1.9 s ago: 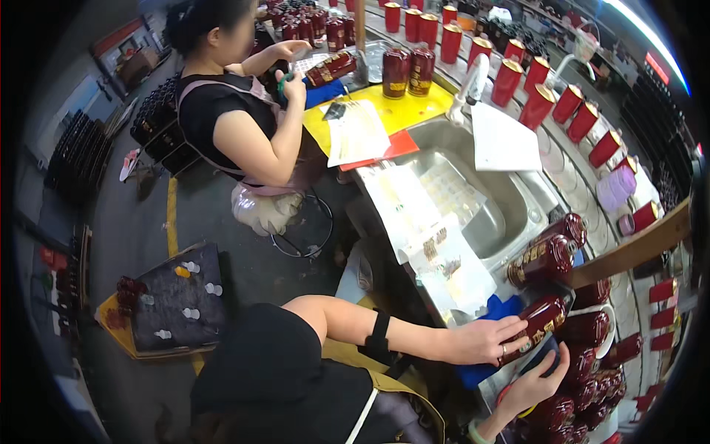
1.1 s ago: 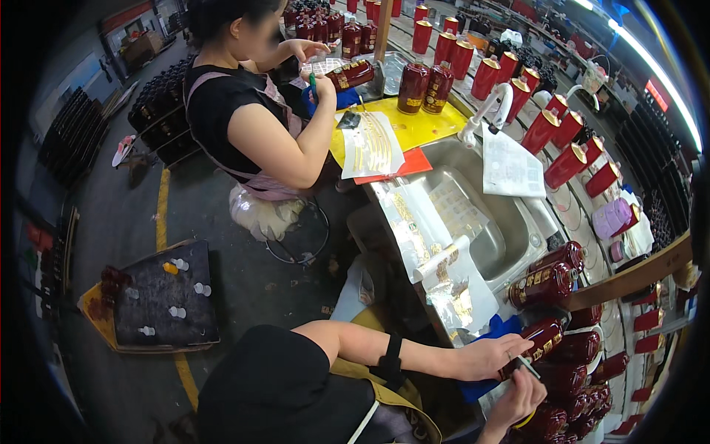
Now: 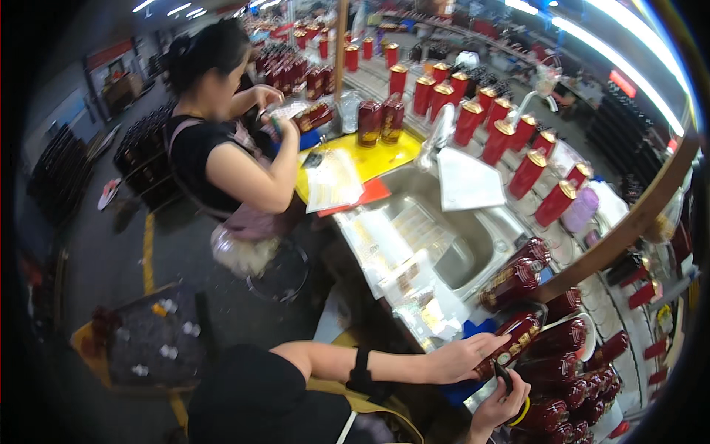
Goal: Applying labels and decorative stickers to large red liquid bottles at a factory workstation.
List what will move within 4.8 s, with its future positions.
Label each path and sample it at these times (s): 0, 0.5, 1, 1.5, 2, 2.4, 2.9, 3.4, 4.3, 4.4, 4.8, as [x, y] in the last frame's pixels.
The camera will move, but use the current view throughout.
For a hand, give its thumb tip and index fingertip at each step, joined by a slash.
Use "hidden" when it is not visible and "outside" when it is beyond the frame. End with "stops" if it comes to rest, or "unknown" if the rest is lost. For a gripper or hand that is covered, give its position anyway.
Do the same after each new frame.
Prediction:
black squeegee: [503, 377] [517, 365] [527, 363] [507, 366] [502, 359] [523, 343] [528, 356] [510, 358] [499, 386] [500, 384] [492, 386]
left hand: [481, 376]/[508, 337] [478, 375]/[505, 358] [475, 375]/[503, 357] [476, 370]/[490, 359] [474, 372]/[482, 347] [474, 374]/[493, 339] [473, 376]/[501, 356] [457, 374]/[486, 346] [420, 236]/[431, 231] [423, 237]/[438, 231] [418, 239]/[429, 232]
right hand: [503, 379]/[510, 373] [526, 362]/[533, 355] [525, 362]/[532, 355] [493, 379]/[498, 367] [486, 377]/[493, 363] [518, 348]/[529, 340] [524, 362]/[533, 353] [516, 360]/[524, 352] [488, 393]/[507, 385] [484, 399]/[503, 389] [493, 421]/[508, 413]

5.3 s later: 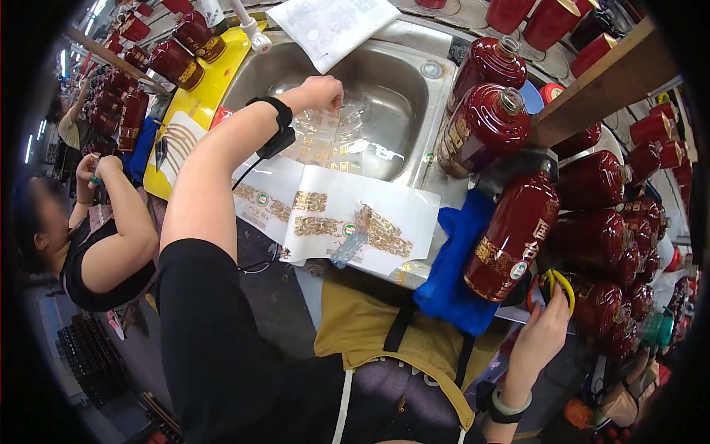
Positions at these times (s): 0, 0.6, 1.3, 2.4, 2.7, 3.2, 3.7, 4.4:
scissors with orange and yellow handles: [551, 289] [572, 344] [427, 346] [428, 336] [425, 333] [423, 329] [407, 326] [527, 308]
small gold decal piece: [333, 118] [343, 103] [408, 243] [418, 261] [420, 261] [412, 264] [390, 219] [432, 227]
left hand: [328, 111]/[332, 106] [335, 96]/[333, 93] [375, 253]/[387, 234] [395, 269]/[390, 271] [395, 269]/[392, 270] [390, 271]/[380, 278] [366, 218]/[364, 223] [422, 238]/[419, 234]
right hand: [539, 305]/[559, 284] [555, 349]/[572, 348] [408, 365]/[409, 342] [422, 355]/[405, 342] [413, 351]/[408, 341] [407, 354]/[409, 343] [389, 352]/[402, 336] [518, 321]/[536, 313]

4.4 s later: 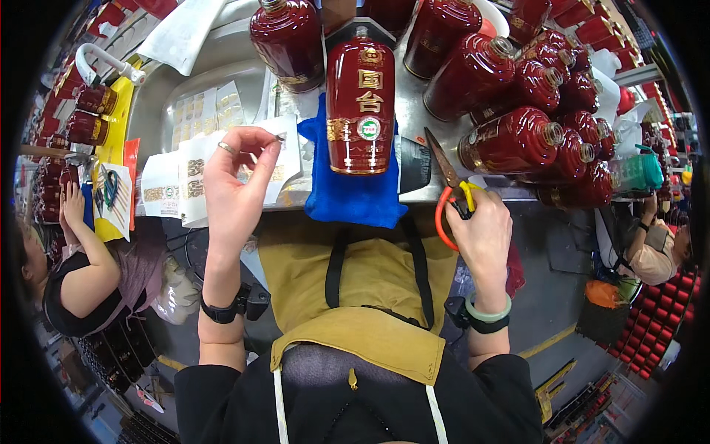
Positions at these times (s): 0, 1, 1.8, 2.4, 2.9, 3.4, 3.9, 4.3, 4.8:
black squeegee: [414, 165] [426, 140] [416, 107] [412, 111] stops
scissors with orange and yellow handles: [453, 186] [473, 192] stops
small gold decal piece: [277, 137] [364, 106] [368, 105] [365, 114] stops
left hand: [273, 149]/[268, 147] [357, 118]/[349, 114] [361, 113]/[351, 113] [359, 113]/[324, 91] [353, 86]/[328, 62] [354, 78]/[331, 57] [355, 78]/[334, 57] [361, 114]/[324, 72] unknown
right hand: [451, 205]/[469, 189] [430, 139]/[437, 126] [385, 94]/[396, 92] [372, 108]/[395, 96] [369, 112]/[393, 98] [368, 113]/[394, 99] unknown

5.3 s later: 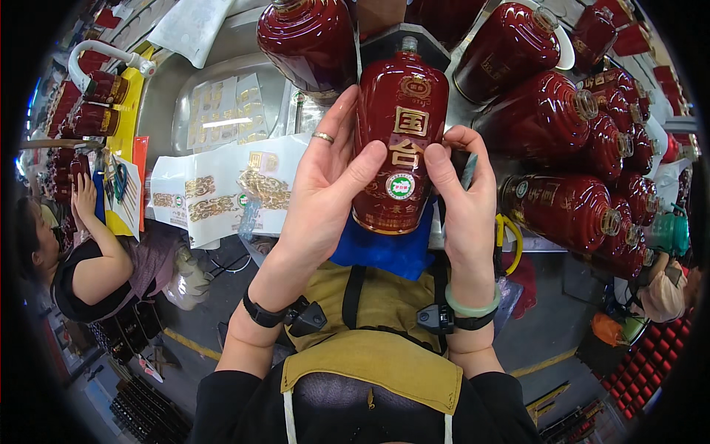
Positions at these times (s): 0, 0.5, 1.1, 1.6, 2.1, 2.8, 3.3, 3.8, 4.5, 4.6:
black squeegee: [466, 170] [464, 169] [470, 168] [462, 163] [428, 139] [390, 158] [411, 156] [432, 155] [416, 141] [413, 140]
left hand: [389, 150]/[356, 90] [394, 151]/[357, 91] [393, 149]/[358, 89] [396, 149]/[356, 90] [413, 163]/[360, 91] [416, 210]/[339, 110] [407, 222]/[333, 130] [403, 224]/[391, 139] [409, 221]/[360, 129] [411, 222]/[354, 127]
right hand: [420, 149]/[440, 137] [416, 151]/[438, 138] [435, 142]/[437, 139] [418, 144]/[436, 138] [452, 150]/[447, 112] [434, 196]/[426, 165] [431, 212]/[424, 183] [447, 147]/[459, 116] [436, 138]/[437, 109] [425, 140]/[423, 112]

